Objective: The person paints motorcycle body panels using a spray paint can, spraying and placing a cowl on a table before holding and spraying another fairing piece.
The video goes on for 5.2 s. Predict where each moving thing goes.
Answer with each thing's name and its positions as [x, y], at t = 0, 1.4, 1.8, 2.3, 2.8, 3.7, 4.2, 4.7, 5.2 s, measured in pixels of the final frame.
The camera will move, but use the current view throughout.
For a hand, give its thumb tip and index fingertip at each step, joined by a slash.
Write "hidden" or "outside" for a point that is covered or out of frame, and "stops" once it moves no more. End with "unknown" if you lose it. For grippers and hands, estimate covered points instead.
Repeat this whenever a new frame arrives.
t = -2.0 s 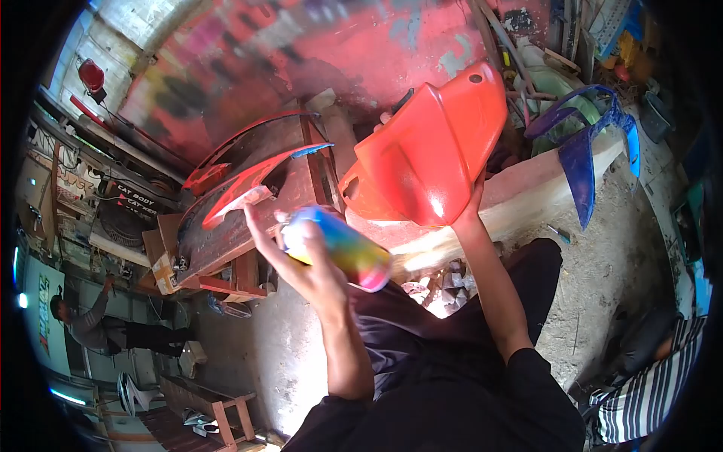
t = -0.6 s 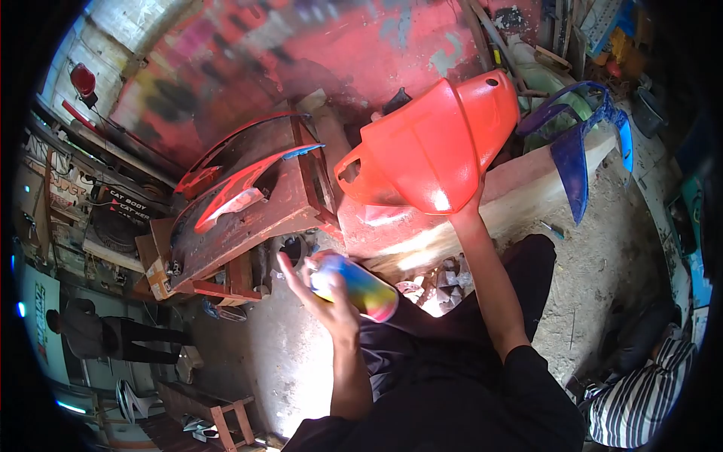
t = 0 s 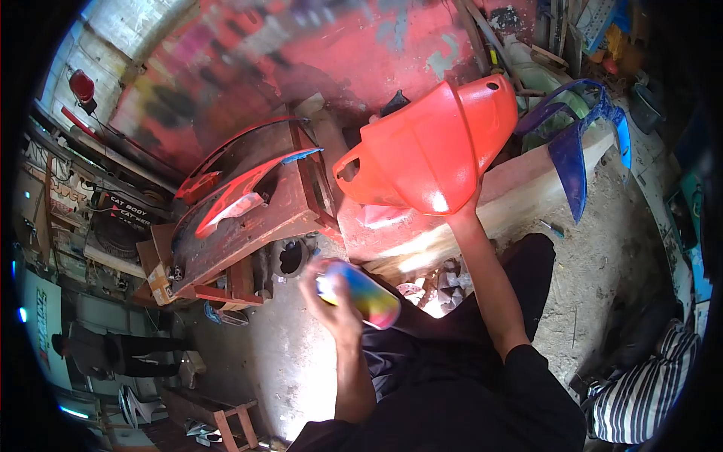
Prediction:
rainbow-coloured spray paint can: [359, 295] [356, 280] [350, 236] [357, 238] [356, 243] [344, 224] [343, 226] [350, 227] [350, 227]
red motorcycle cowl: [429, 150] [425, 151] [435, 154] [438, 164] [437, 170] [442, 188] [444, 190] [428, 190] [443, 184]
left hand: [337, 274]/[318, 259] [342, 265]/[299, 247] [360, 226]/[331, 216] [370, 235]/[342, 222] [372, 238]/[338, 227] [361, 226]/[333, 208] [344, 219]/[315, 202] [419, 127]/[416, 146] [434, 133]/[438, 148]
right hand: [485, 159]/[454, 140] [478, 163]/[450, 146] [492, 166]/[461, 146] [480, 179]/[457, 162] [474, 184]/[453, 168] [476, 189]/[458, 176] [476, 193]/[459, 178] unknown

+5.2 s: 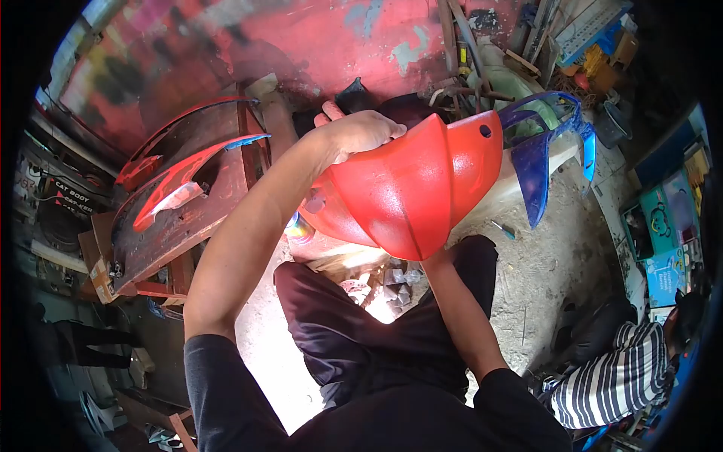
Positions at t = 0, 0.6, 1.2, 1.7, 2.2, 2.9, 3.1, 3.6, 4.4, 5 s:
rainbow-coloured spray paint can: [298, 228] [298, 228] [298, 228] [298, 228] [293, 223] [325, 280] [327, 290] [339, 300] [287, 299] [358, 327]
left hand: [400, 130]/[402, 147] [409, 127]/[406, 132] [418, 119]/[408, 141] [239, 186]/[240, 175] [314, 228]/[280, 213] [280, 263]/[305, 247] [288, 267]/[325, 252] [322, 284]/[312, 245] [283, 274]/[247, 255] [374, 330]/[344, 299]

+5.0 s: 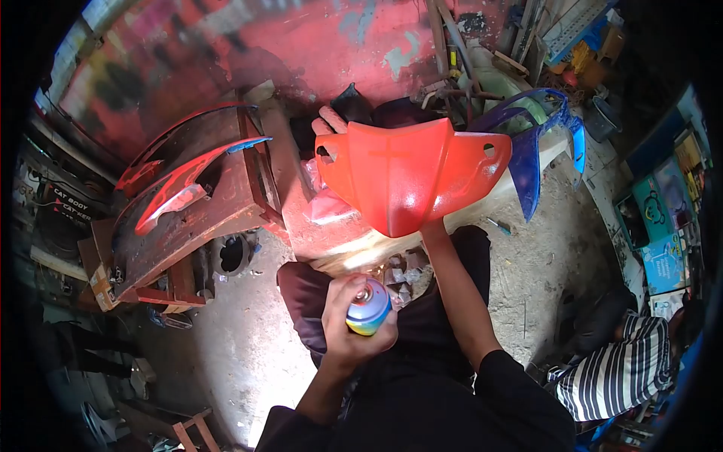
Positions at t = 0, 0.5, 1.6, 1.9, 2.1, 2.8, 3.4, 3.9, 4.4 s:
rainbow-coloured spray paint can: [368, 307] [337, 297] [401, 279] [336, 263] [331, 260] [358, 268] [323, 269] [327, 281] [340, 275]
left hand: [383, 312]/[355, 280] [351, 287]/[298, 265] [422, 278]/[394, 236] [333, 242]/[282, 219] [329, 238]/[282, 219] [367, 256]/[313, 222] [315, 242]/[274, 227] [318, 255]/[284, 239] [343, 251]/[305, 231]

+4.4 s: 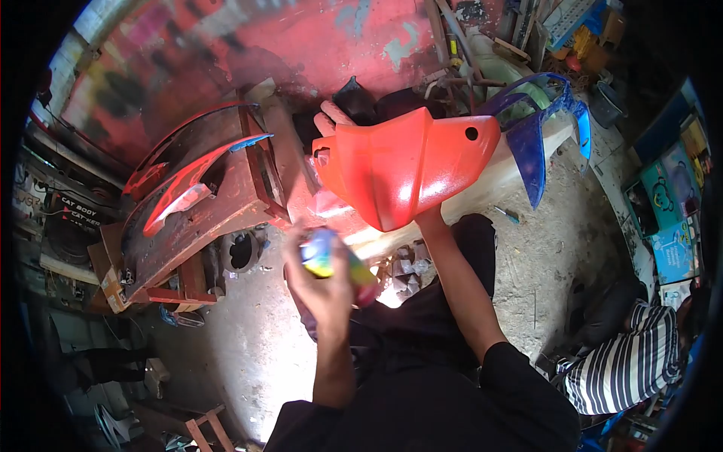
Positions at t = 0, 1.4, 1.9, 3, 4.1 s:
rainbow-coloured spray paint can: [337, 266] [333, 275] [322, 274] [366, 284] [317, 275]
red motorcycle cowl: [401, 167] [401, 163] [394, 135] [371, 123] [380, 126]
left hand: [340, 242]/[302, 223] [339, 256]/[277, 246] [313, 253]/[273, 241] [394, 285]/[351, 256] [333, 260]/[269, 252]
right hand: [447, 169]/[420, 148] [446, 174]/[423, 154] [435, 139]/[410, 125] [402, 134]/[384, 119] [411, 142]/[393, 130]

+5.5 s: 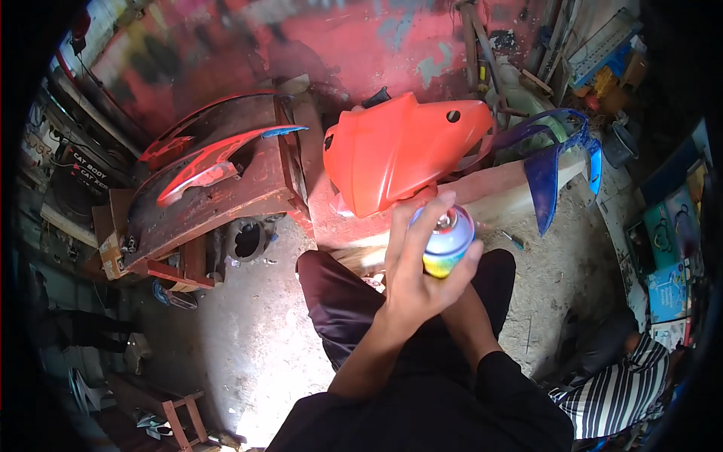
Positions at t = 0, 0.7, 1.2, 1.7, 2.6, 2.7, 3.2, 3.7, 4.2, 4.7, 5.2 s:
rainbow-coloured spray paint can: [444, 241] [331, 270] [349, 279] [287, 261] [400, 285] [374, 254] [387, 241] [400, 233] [393, 245] [327, 202] [326, 203]
red motorcycle cowl: [399, 149] [440, 154] [463, 164] [460, 174] [436, 177] [437, 178] [435, 177] [433, 176] [431, 176] [447, 196] [436, 201]
left hand: [475, 246]/[443, 191] [297, 245]/[286, 224] [321, 254]/[339, 251] [248, 259]/[225, 254] [413, 301]/[393, 269] [346, 255]/[306, 235] [349, 245]/[305, 227] [354, 240]/[312, 223] [389, 265]/[354, 225] [339, 206]/[308, 187] [341, 211]/[313, 192]
right hand: [424, 168]/[410, 155] [475, 172]/[456, 152] [486, 190]/[470, 164] [487, 191]/[470, 167] [476, 188]/[456, 165] [478, 189]/[458, 166] unknown

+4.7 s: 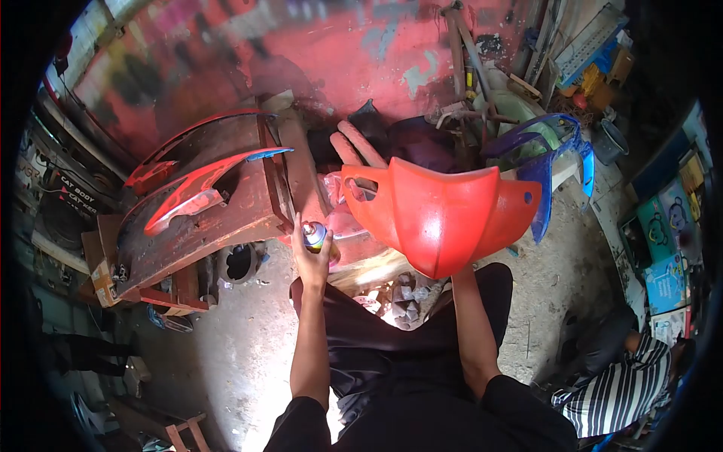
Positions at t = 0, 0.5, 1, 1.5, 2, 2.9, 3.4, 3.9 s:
red motorcycle cowl: [441, 216] [430, 222] [429, 217] [428, 215] [411, 226] [362, 240] [312, 237] [278, 239]
left hand: [329, 234]/[297, 215] [332, 237]/[302, 218] [314, 228]/[302, 219] [298, 229]/[287, 220] [329, 130]/[341, 136] [347, 180]/[355, 198] [256, 200]/[273, 210] [206, 233]/[228, 222]
right hand: [471, 219]/[454, 204] [464, 224]/[446, 211] [461, 225]/[443, 211] [460, 226]/[442, 212] [448, 226]/[430, 213] [416, 220]/[395, 209] [388, 219]/[363, 210] [325, 166]/[303, 176]

